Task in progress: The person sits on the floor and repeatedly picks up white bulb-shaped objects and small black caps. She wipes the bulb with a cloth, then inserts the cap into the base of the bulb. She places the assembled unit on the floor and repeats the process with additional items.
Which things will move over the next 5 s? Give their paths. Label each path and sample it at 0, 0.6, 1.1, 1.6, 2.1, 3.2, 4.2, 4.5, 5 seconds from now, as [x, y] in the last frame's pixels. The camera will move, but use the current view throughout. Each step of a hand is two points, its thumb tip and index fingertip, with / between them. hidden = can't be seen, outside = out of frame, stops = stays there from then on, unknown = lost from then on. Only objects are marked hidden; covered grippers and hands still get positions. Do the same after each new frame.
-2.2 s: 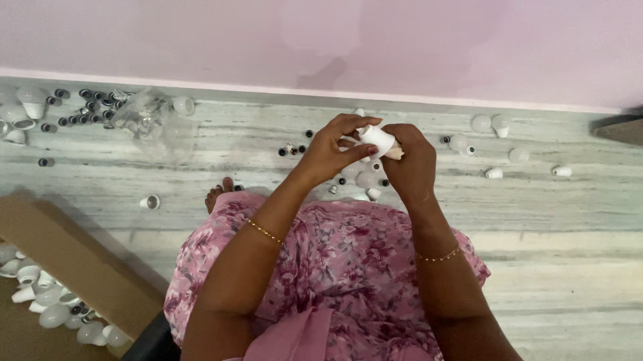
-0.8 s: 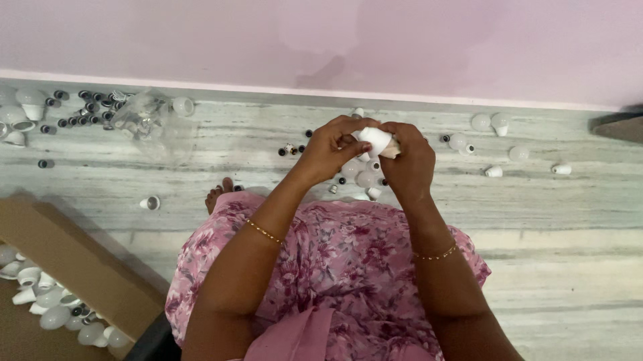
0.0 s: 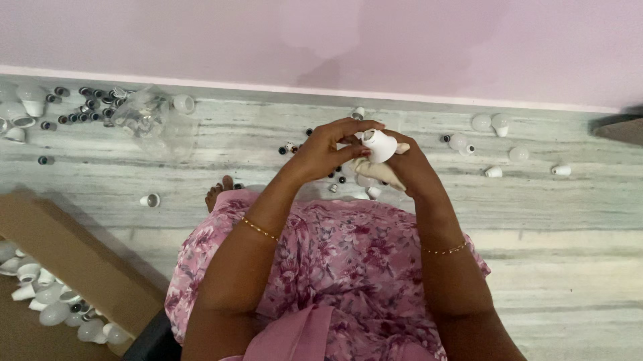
white plastic bulb housing: [379, 145] [14, 294] hidden hidden hidden hidden hidden hidden hidden
cream wiping cloth: [382, 170] [397, 130] [389, 125] [400, 132] [398, 118] [372, 139] [365, 144] [372, 139] [363, 143]
small black and silver bulb cap: [282, 150] [282, 150] [282, 150] hidden hidden hidden [353, 124] [360, 130] [353, 131]
left hand: [369, 150]/[380, 123] [35, 283]/[37, 284] [166, 110]/[168, 105] [293, 157]/[291, 147] [297, 150]/[293, 142] [356, 132]/[360, 124] [351, 123]/[354, 120] [355, 126]/[357, 124] [351, 125]/[352, 130]
right hand: [371, 147]/[368, 132] [400, 112]/[393, 102] [393, 115]/[390, 104] [403, 124]/[402, 112] [397, 111]/[396, 102] [370, 141]/[369, 117] [369, 150]/[364, 117] [373, 145]/[366, 113] [370, 153]/[360, 115]

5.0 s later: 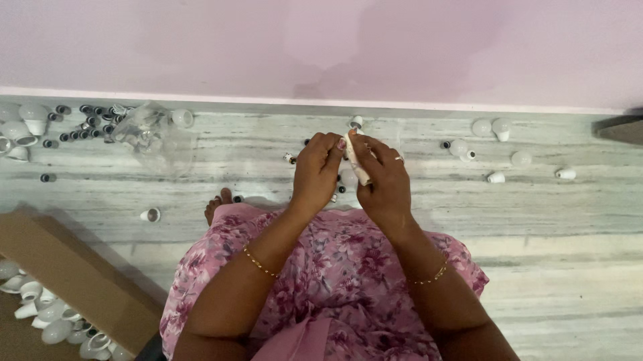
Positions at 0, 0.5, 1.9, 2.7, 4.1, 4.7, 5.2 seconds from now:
cream wiping cloth: [356, 160] [359, 158] [373, 154] [364, 161] [359, 165] [372, 151] [350, 160]
small black and silver bulb cap: [345, 148] [346, 149] [358, 142] [352, 149] [348, 147] [358, 146] [339, 144]
left hand: [343, 142]/[344, 146] [342, 141]/[345, 142] [352, 146]/[355, 138] [350, 148]/[355, 145] [348, 143]/[355, 140] [351, 143]/[353, 140] [339, 138]/[341, 137]
right hand: [364, 169]/[351, 133] [360, 169]/[354, 133] [356, 154]/[363, 133] [350, 158]/[359, 130] [347, 160]/[352, 132] [358, 151]/[377, 124] [347, 166]/[350, 134]

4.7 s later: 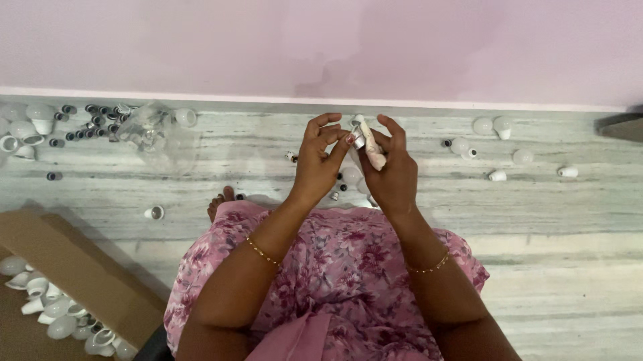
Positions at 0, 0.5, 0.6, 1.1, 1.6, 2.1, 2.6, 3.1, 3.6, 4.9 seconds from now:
cream wiping cloth: [372, 146] [350, 155] [361, 154] [353, 155] [369, 154] [357, 159] [371, 161] [366, 156] [371, 161] [366, 163]
small black and silver bulb cap: [358, 140] [339, 139] [346, 141] [344, 141] [358, 139] [358, 139] [359, 139] [351, 136] [360, 130] [350, 140]
left hand: [351, 139]/[354, 135] [339, 133]/[341, 133] [341, 136]/[345, 133] [343, 141]/[346, 135] [348, 145]/[356, 135] [344, 140]/[348, 134] [350, 140]/[357, 134] [347, 136]/[354, 131] [354, 145]/[358, 136] [353, 145]/[355, 130]
right hand: [358, 147]/[377, 119] [348, 161]/[350, 129] [347, 155]/[353, 126] [354, 156]/[353, 128] [351, 150]/[361, 120] [353, 153]/[351, 128] [357, 153]/[360, 131] [355, 149]/[359, 127] [369, 144]/[362, 134] [358, 154]/[354, 139]

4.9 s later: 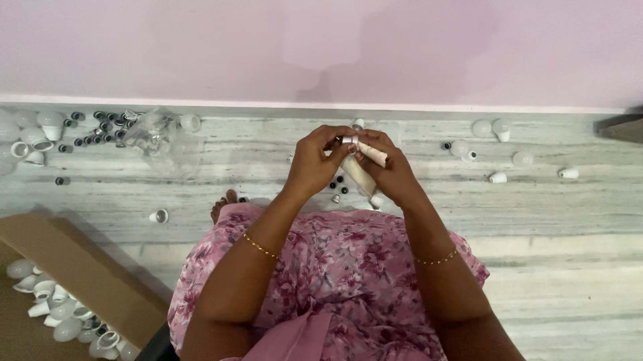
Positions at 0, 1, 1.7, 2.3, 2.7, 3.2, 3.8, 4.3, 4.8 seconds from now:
cream wiping cloth: [365, 164] [364, 163] [368, 156] [373, 153] [366, 163] [372, 157] [371, 155] [369, 165] [376, 154]
small black and silver bulb cap: [349, 141] [351, 141] [354, 137] [352, 133] [354, 139] [362, 130] [355, 134] [353, 141] [354, 143]
left hand: [351, 147]/[353, 132] [345, 136]/[344, 129] [348, 137]/[351, 130] [349, 138]/[352, 122] [351, 147]/[352, 134] [354, 150]/[356, 121] [349, 142]/[353, 125] [351, 149]/[349, 128] [350, 148]/[346, 141]
right hand: [356, 155]/[352, 140] [348, 155]/[348, 141] [358, 155]/[351, 135] [358, 150]/[357, 135] [352, 154]/[352, 141] [362, 149]/[362, 133] [356, 152]/[357, 133] [354, 156]/[351, 147] [364, 145]/[366, 130]

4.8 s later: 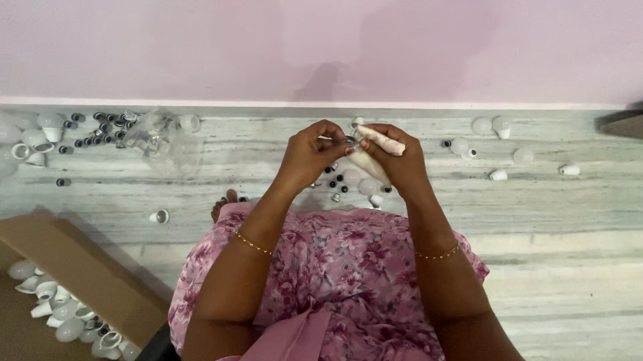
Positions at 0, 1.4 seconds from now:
cream wiping cloth: [375, 151] [360, 149]
right hand: [363, 143]/[364, 128] [359, 161]/[352, 124]

